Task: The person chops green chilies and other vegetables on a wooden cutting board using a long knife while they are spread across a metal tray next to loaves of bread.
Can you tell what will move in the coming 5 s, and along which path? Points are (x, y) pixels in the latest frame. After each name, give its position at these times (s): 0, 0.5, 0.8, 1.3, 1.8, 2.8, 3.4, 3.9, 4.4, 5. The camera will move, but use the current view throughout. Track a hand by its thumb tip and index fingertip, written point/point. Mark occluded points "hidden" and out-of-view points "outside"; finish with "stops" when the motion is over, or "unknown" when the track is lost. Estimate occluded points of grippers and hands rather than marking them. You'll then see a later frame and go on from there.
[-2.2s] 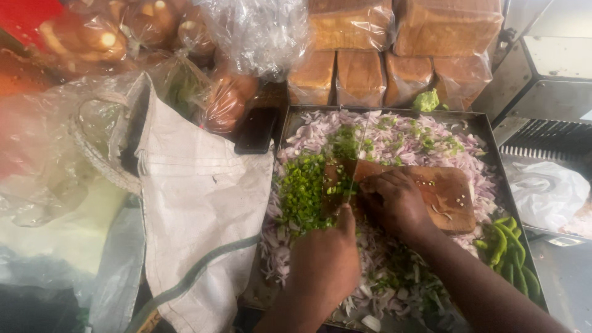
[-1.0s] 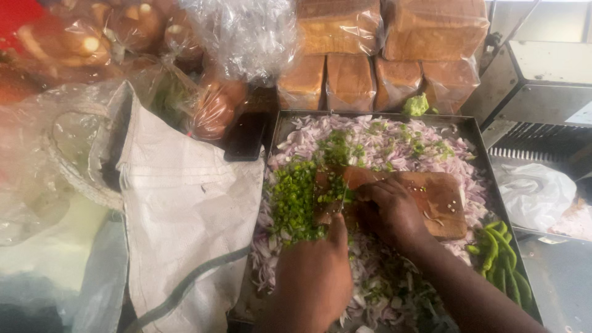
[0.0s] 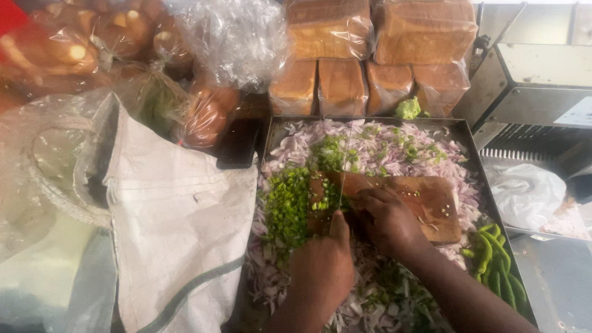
long knife with wooden handle: (343, 181) (343, 200) (345, 195) (348, 198) (346, 185) (335, 189) (336, 190) (338, 203) (341, 192) (341, 191)
left hand: (342, 251)/(336, 208) (337, 268)/(332, 220) (342, 265)/(337, 220) (335, 268)/(331, 225) (336, 259)/(333, 212) (330, 268)/(324, 221) (333, 264)/(328, 216) (327, 270)/(324, 227) (333, 262)/(327, 220) (335, 261)/(329, 219)

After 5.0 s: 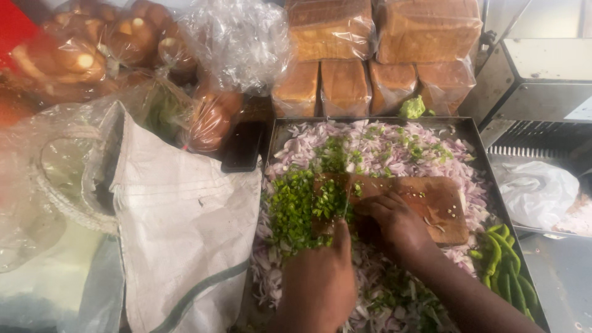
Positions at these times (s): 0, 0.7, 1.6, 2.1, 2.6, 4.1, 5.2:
long knife with wooden handle: (349, 194) (355, 189) (357, 183) (360, 204) (357, 205) (360, 202) (368, 184)
bunch of green chilies: (352, 211) (358, 211) (359, 212) (364, 212) (363, 215) (366, 214) hidden
left hand: (344, 265)/(338, 222) (352, 261)/(345, 216) (352, 257)/(347, 210) (351, 278)/(348, 229) (345, 277)/(342, 231) (351, 273)/(346, 226) (359, 256)/(355, 212)
right hand: (365, 225)/(363, 209) (365, 222)/(364, 207) (367, 224)/(366, 208) (369, 219)/(371, 209) (374, 218)/(374, 211) stops

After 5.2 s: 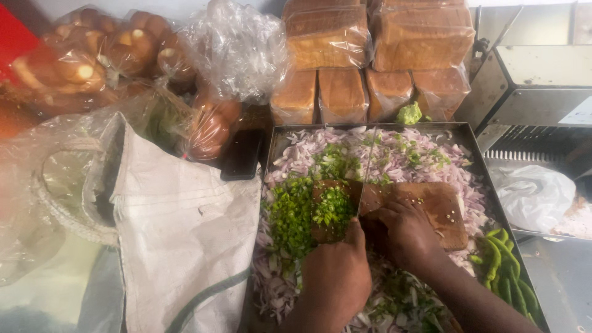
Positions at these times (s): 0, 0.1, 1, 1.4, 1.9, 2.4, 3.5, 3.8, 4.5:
long knife with wooden handle: (363, 191) (362, 211) (366, 210) (369, 201) (372, 205) (374, 206) (361, 200) (359, 205) (343, 203)
left hand: (356, 262)/(350, 218) (352, 281)/(345, 235) (358, 279)/(351, 233) (364, 270)/(360, 227) (364, 275)/(359, 230) (360, 281)/(349, 243) (337, 289)/(327, 262) (340, 294)/(330, 267) (319, 291)/(313, 270)
right hand: (372, 230)/(371, 217) (372, 232)/(370, 217) (377, 233)/(376, 219) (374, 232)/(374, 218) (380, 235)/(375, 212) (427, 197)/(431, 189) (532, 317)/(538, 299) (563, 329)/(557, 316) (575, 310)/(564, 278)

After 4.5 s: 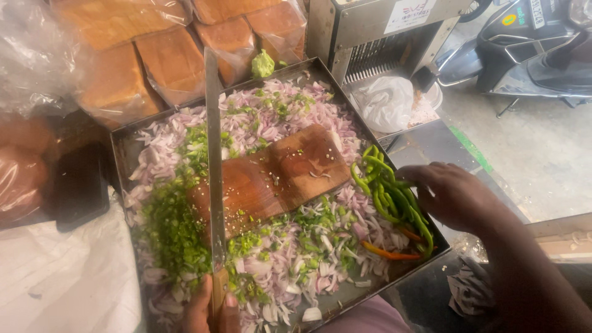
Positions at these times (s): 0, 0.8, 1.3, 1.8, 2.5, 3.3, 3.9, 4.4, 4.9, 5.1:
long knife with wooden handle: (216, 187) (188, 199) (184, 207) (207, 182) (203, 184) (160, 219) (188, 225) (184, 226) (185, 209) (193, 207)
bunch of green chilies: (398, 201) (278, 197) (227, 192) (242, 198) (242, 198) (232, 190) (230, 193) (226, 196) stops
left hand: (226, 287)/(213, 270) (215, 300)/(193, 280) (214, 304)/(190, 285) (236, 286)/(224, 270) (227, 292)/(211, 277) (204, 329)/(176, 313) (216, 317)/(187, 272) (212, 294)/(182, 253) (218, 280)/(189, 235) (223, 281)/(197, 242)
right hand: (413, 192)/(401, 170) (296, 208)/(281, 182) (228, 211)/(210, 182) (423, 211)/(415, 206) (403, 216)/(401, 195) (210, 213)/(199, 193) (222, 209)/(219, 200) (223, 210)/(221, 202) (228, 209)/(224, 201) (224, 208)/(226, 200)

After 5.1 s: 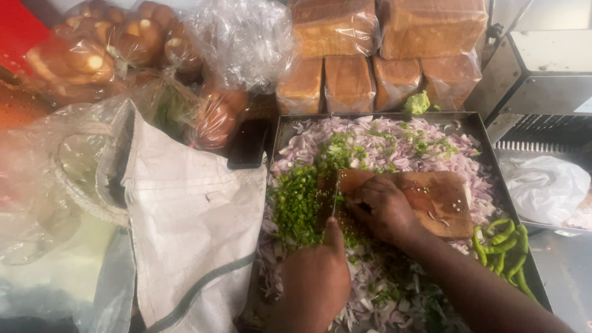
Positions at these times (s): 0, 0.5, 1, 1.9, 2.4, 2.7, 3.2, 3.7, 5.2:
long knife with wooden handle: (337, 191) (341, 202) (342, 200) (348, 197) (347, 195) (350, 199) (356, 187) (353, 182) (352, 180)
bunch of green chilies: (342, 199) (347, 203) (348, 201) (353, 202) (352, 200) (354, 203) stops
left hand: (335, 256)/(326, 218) (334, 264)/(326, 222) (336, 264)/(331, 218) (344, 258)/(336, 222) (345, 262)/(338, 214) (347, 261)/(341, 218) (356, 259)/(348, 214) (353, 255)/(346, 214) (351, 252)/(342, 206)
right hand: (351, 205)/(356, 199) (354, 210)/(354, 200) (355, 211)/(355, 202) (361, 215)/(360, 205) stops

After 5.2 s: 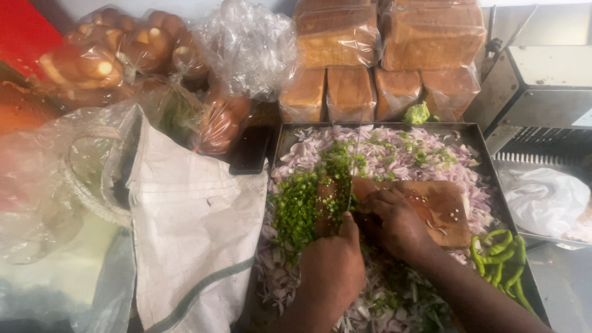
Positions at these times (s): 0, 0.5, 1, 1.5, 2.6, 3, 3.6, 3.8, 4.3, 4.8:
long knife with wooden handle: (352, 187) (332, 199) (352, 190) (353, 186) (358, 196) (343, 197) (351, 202) (352, 187) (355, 194) (361, 204)
bunch of green chilies: (356, 210) (358, 210) (357, 209) (359, 210) (363, 210) (359, 212) (357, 212) (356, 211) (361, 214) (367, 216)
left hand: (349, 258)/(341, 213) (338, 268)/(329, 223) (349, 258)/(344, 212) (348, 260)/(343, 215) (353, 270)/(349, 227) (341, 271)/(330, 220) (346, 265)/(340, 222) (351, 258)/(345, 215) (354, 267)/(347, 223) (353, 268)/(349, 224)
right hand: (364, 220)/(362, 206) (363, 221)/(362, 202) (363, 218)/(362, 204) (370, 218)/(366, 206) (371, 220)/(371, 207) (363, 219)/(364, 208) (367, 225)/(369, 210) (369, 223)/(367, 207) (370, 221)/(369, 209) (372, 227)/(377, 219)

